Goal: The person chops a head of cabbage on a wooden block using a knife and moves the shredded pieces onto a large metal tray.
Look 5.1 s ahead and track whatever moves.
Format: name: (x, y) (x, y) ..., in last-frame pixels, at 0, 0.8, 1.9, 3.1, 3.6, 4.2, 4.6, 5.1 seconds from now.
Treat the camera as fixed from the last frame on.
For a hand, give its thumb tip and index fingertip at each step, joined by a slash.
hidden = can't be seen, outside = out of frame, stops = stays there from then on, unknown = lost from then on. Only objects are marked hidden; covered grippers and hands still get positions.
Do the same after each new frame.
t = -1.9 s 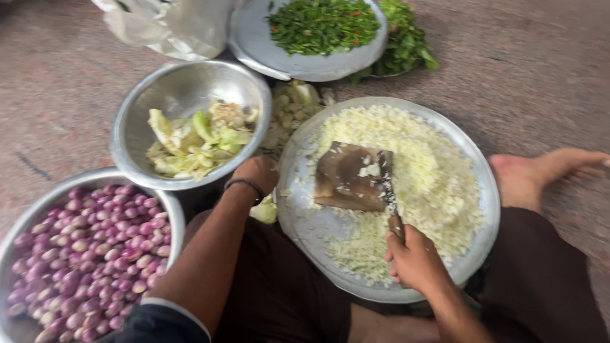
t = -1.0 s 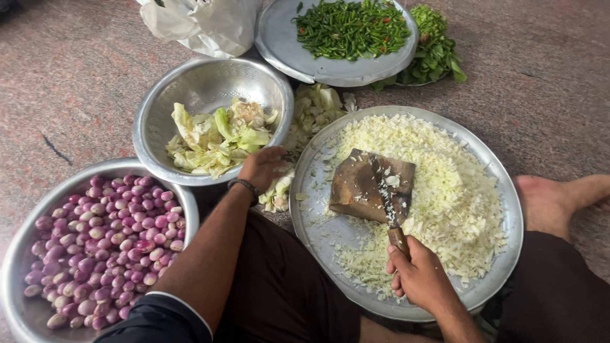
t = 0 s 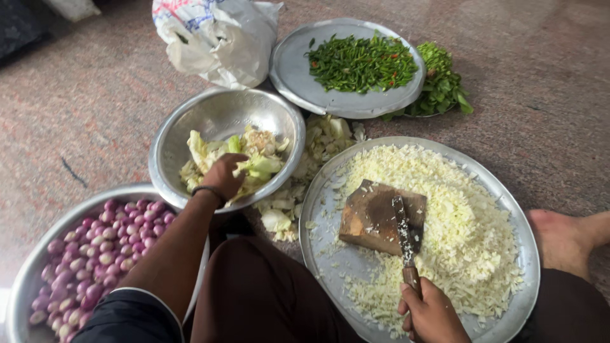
knife with wooden handle: (406, 248) (408, 247) (427, 237) (419, 225) (416, 262) (483, 257) stops
small cabbage head: hidden hidden (353, 188) (393, 219) (394, 217) (391, 214) (391, 259) (410, 241)
left hand: (243, 166)/(245, 155) (264, 170)/(257, 165) (349, 179)/(350, 181) (389, 232)/(389, 203) (391, 227)/(386, 200) (392, 230)/(382, 197) (396, 251)/(393, 243) (419, 262)/(402, 221)
right hand: (401, 283)/(403, 294) (406, 289)/(409, 289) (420, 269)/(417, 275) (402, 263)/(413, 261) (407, 307)/(422, 304) (436, 246)/(450, 221) (397, 182)/(407, 168) (412, 280)/(429, 240)

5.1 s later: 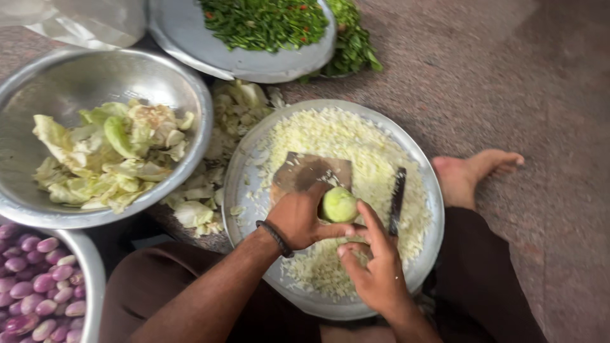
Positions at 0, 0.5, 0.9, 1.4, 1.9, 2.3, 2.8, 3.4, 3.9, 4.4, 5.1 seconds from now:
knife with wooden handle: (396, 208) (396, 208) (396, 208) (396, 208) (396, 208) (396, 208) (396, 208) (396, 208) (396, 208) (396, 224) (363, 204)
small cabbage head: (339, 205) (345, 225) (342, 225) (345, 225) (354, 233) (366, 228) (348, 224) (346, 227) (345, 224) (324, 195) (317, 183)
outer cabbage leaf: hidden hidden hidden hidden (336, 215) (267, 92) stops
left hand: (350, 224)/(330, 185) (342, 215)/(336, 213) (328, 203)/(323, 199) (337, 216)/(324, 212) (314, 192)/(318, 201) (211, 146)/(216, 144) (336, 245)/(347, 199) (345, 250)/(345, 201) (351, 251)/(342, 196) (315, 180)/(334, 191) (313, 199)/(306, 157)
right hand: (344, 243)/(358, 201) (344, 248)/(354, 216) (345, 246)/(353, 213) (344, 247)/(359, 211) (355, 238)/(351, 217) (377, 226)/(361, 216) (351, 240)/(356, 214) (345, 244)/(360, 210) (372, 227)/(362, 209) (380, 257)/(400, 259) (364, 246)/(358, 249)

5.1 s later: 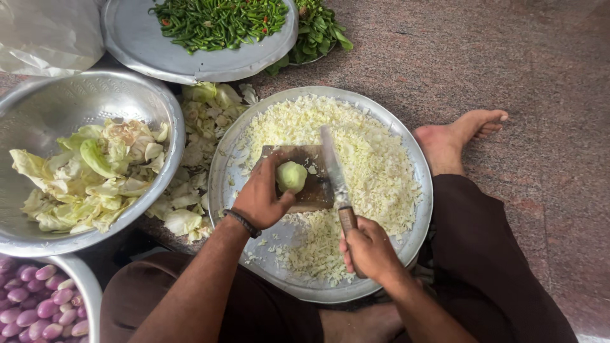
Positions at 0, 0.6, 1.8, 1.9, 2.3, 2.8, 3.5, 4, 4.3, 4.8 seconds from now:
knife with wooden handle: (339, 191) (293, 164) (358, 187) (367, 185) (332, 196) (314, 173) (326, 188) (313, 179) (315, 195) (323, 189)
left hand: (290, 194)/(276, 153) (290, 193)/(279, 172) (285, 190)/(280, 154) (281, 191)/(284, 155) (290, 184)/(284, 158) (291, 174)/(293, 155) (294, 174)/(310, 162) (293, 172)/(310, 155) (293, 178)/(310, 159) (298, 178)/(306, 155)
right hand: (348, 232)/(344, 236) (300, 207)/(313, 203) (356, 220)/(363, 223) (361, 218)/(368, 226) (340, 231)/(348, 226) (315, 214)/(326, 212) (325, 223)/(338, 223) (318, 216)/(330, 216) (321, 237)/(332, 229) (324, 226)/(338, 224)

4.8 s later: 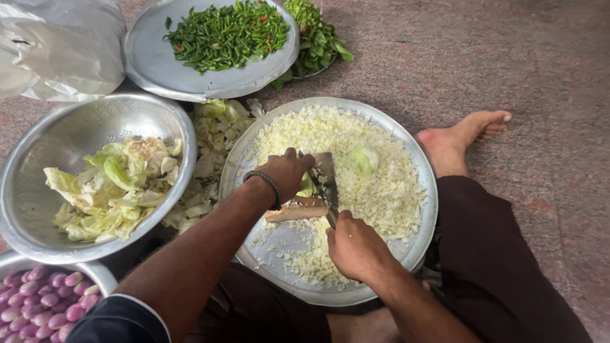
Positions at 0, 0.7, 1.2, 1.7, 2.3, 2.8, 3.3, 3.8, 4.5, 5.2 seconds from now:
knife with wooden handle: (323, 195) (313, 194) (312, 197) (311, 202) (310, 206) (353, 196) (342, 200) (333, 201) (331, 197) (328, 198)
small cabbage head: (305, 183) (308, 180) (301, 176) (303, 179) (303, 178) (310, 180) (313, 178) (320, 180) stops
left hand: (303, 185)/(311, 163) (300, 185)/(309, 161) (292, 184)/(285, 172) (288, 182)/(292, 170) (283, 179)/(290, 164) (286, 181)/(317, 153) (313, 196)/(300, 161) (309, 180)/(314, 167) stops
right hand: (329, 231)/(344, 229) (324, 221)/(331, 218) (329, 240)/(340, 228) (328, 239)/(334, 229) (330, 239)/(333, 233) (361, 234)/(373, 232) (350, 244)/(362, 238) (348, 237)/(353, 226) (347, 239)/(353, 231) (340, 239)/(349, 232)

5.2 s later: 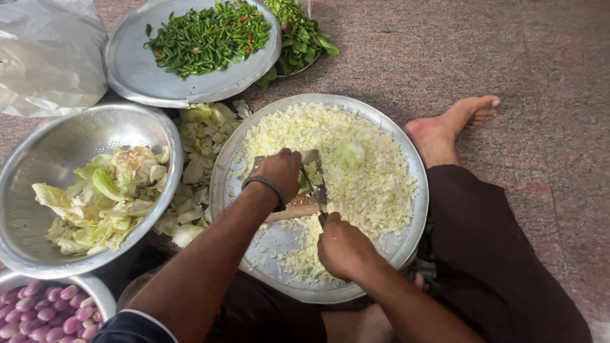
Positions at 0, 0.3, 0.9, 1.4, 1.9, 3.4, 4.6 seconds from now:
left hand: (293, 180)/(294, 165) (290, 179)/(294, 166) (290, 179)/(292, 165) (291, 177)/(292, 164) (291, 181)/(289, 162) (287, 183)/(283, 164) (286, 187)/(281, 161)
right hand: (327, 236)/(337, 228) (329, 235)/(338, 228) (329, 232)/(338, 226) (321, 232)/(332, 227) (320, 234)/(332, 226) (319, 228)/(326, 218) (316, 227)/(327, 217)

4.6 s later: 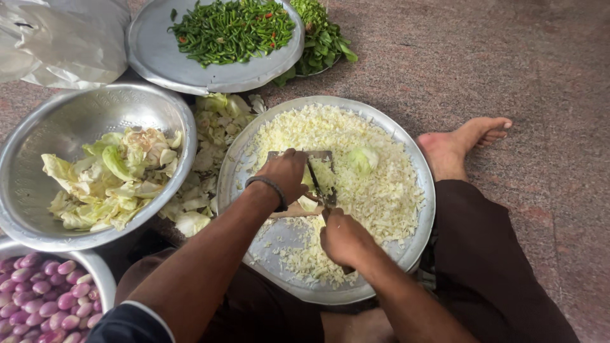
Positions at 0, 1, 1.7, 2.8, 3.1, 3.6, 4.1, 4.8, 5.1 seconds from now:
left hand: (302, 187)/(299, 161) (306, 199)/(303, 196) (303, 193)/(288, 188) (302, 185)/(294, 170) (305, 185)/(295, 171) (302, 187)/(293, 171) (302, 186)/(292, 171) stops
right hand: (328, 228)/(338, 220) (337, 222)/(350, 218) (335, 225)/(348, 221) (332, 235)/(339, 223) (336, 235)/(345, 226) (331, 228)/(334, 218) (329, 233)/(335, 221) (326, 234)/(334, 226) (326, 235)/(335, 226)

